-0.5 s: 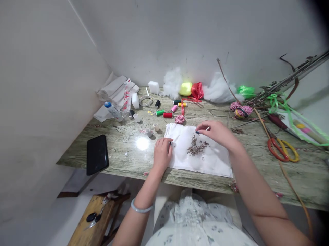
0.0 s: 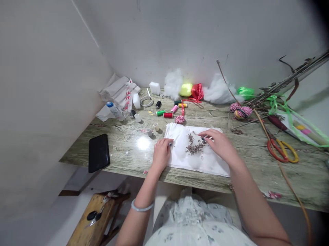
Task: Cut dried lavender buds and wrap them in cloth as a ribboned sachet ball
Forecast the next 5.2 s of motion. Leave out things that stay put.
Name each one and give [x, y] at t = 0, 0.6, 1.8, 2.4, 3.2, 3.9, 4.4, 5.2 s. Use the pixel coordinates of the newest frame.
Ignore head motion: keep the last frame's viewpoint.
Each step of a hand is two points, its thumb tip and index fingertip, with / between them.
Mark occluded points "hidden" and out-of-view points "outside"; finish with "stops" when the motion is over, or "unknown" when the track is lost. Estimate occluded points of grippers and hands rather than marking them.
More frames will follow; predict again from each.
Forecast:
left hand: [169, 147]/[174, 143] [170, 146]/[171, 147] [180, 154]/[182, 149] [177, 132]/[180, 130] [169, 134]/[169, 127] [178, 126]/[181, 124] [190, 133]/[192, 130] [191, 140]/[193, 138]
right hand: [205, 139]/[198, 138] [226, 147]/[220, 145] [196, 162]/[193, 161] [214, 137]/[216, 129] [219, 137]/[221, 132] [213, 129]/[207, 124] [202, 137]/[197, 127] [199, 139]/[193, 135]

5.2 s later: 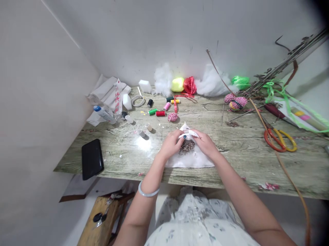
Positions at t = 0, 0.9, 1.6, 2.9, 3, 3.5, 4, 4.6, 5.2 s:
white tissue cloth with ragged edges: [188, 149] [193, 150] [185, 148] [181, 148] [181, 147] [187, 145] [189, 144] [188, 142] [183, 139]
left hand: [184, 138]/[186, 136] [183, 136]/[185, 136] [183, 136]/[185, 137] [166, 154]/[171, 156] [170, 152]/[172, 154] [183, 141]/[183, 136] [182, 138]/[182, 138] [182, 138]/[182, 138] [181, 135]/[181, 141]
right hand: [192, 136]/[186, 132] [220, 155]/[217, 148] [202, 143]/[199, 144] [189, 137]/[185, 135] [189, 137]/[184, 135] [190, 140]/[184, 137] [197, 148]/[196, 137] [193, 155]/[185, 150] [186, 138]/[186, 139]

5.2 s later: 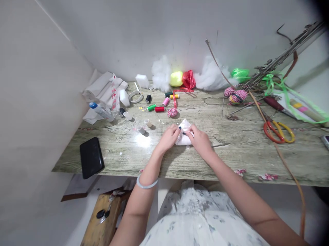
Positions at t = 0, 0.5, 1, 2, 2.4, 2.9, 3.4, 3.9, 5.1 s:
white tissue cloth with ragged edges: [184, 134] [187, 135] [187, 138] [183, 138] [184, 140] [185, 139] [192, 139] [189, 140] [187, 140]
left hand: [181, 130]/[181, 136] [182, 137]/[183, 137] [183, 135]/[182, 136] [178, 134]/[178, 134] [184, 147]/[185, 134] [179, 139]/[184, 132] [183, 138]/[186, 140] [184, 139]/[186, 142] [184, 141]/[190, 139]
right hand: [187, 133]/[187, 134] [194, 129]/[194, 123] [189, 128]/[184, 129] [186, 140]/[184, 139] [186, 138]/[185, 139] [187, 137]/[186, 138] [203, 139]/[202, 132] [196, 139]/[192, 137] [190, 138]/[189, 139]

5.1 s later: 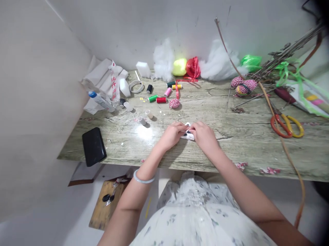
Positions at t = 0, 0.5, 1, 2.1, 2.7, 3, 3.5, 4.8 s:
left hand: [186, 133]/[191, 131] [189, 132]/[190, 133] [186, 131]/[187, 130] [187, 133]/[189, 128] [188, 135]/[184, 124] [188, 137]/[185, 126] [189, 143]/[185, 131] [179, 140]/[184, 130]
right hand: [192, 130]/[191, 131] [197, 125]/[193, 122] [190, 126]/[187, 129] [193, 131]/[190, 132] [195, 132]/[191, 132] [194, 136]/[189, 136] [197, 142]/[192, 142] [202, 132]/[196, 126]

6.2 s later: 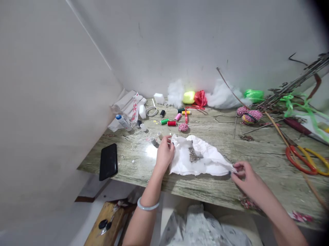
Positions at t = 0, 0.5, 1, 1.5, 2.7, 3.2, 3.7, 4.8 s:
white tissue cloth with ragged edges: [198, 156] [196, 158] [203, 158] [209, 156] [210, 153] stops
dried lavender buds: [194, 155] [195, 156] [196, 156] [201, 155] [203, 151] stops
thin pad of white cotton stuffing: [193, 159] [196, 161] [199, 159] [205, 157] [204, 154] stops
plain white tissue sheet: [116, 125] [116, 125] [116, 125] [116, 125] [116, 125] [112, 107] [107, 78] [250, 138]
left hand: [173, 145]/[172, 137] [175, 149]/[186, 140] [178, 137]/[179, 136] [182, 134]/[181, 126] [114, 97]/[113, 94] unknown
right hand: [230, 172]/[234, 165] [218, 159]/[213, 151] [229, 154]/[227, 153] [244, 160]/[245, 152] [250, 142]/[247, 139] [254, 140]/[251, 139] [254, 140]/[251, 137] [251, 164]/[268, 144]

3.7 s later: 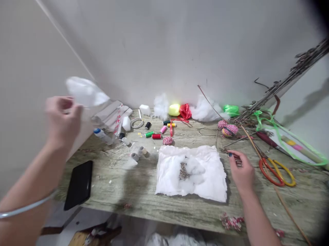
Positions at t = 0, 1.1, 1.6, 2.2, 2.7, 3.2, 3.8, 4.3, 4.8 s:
plain white tissue sheet: [86, 92] [227, 157] [280, 163] [287, 161] [284, 171] [313, 168] [265, 191] [271, 207] [271, 207]
left hand: [80, 108]/[75, 104] [231, 169]/[233, 168] [242, 142]/[241, 146] [259, 125]/[258, 127] [269, 143]/[262, 146] [252, 155]/[258, 153] [250, 215]/[249, 207] [164, 173]/[168, 165] [168, 161]/[168, 163]
right hand: [232, 157]/[230, 153] [225, 188]/[240, 166] outside/[326, 155] outside [296, 146]/[291, 147] unknown

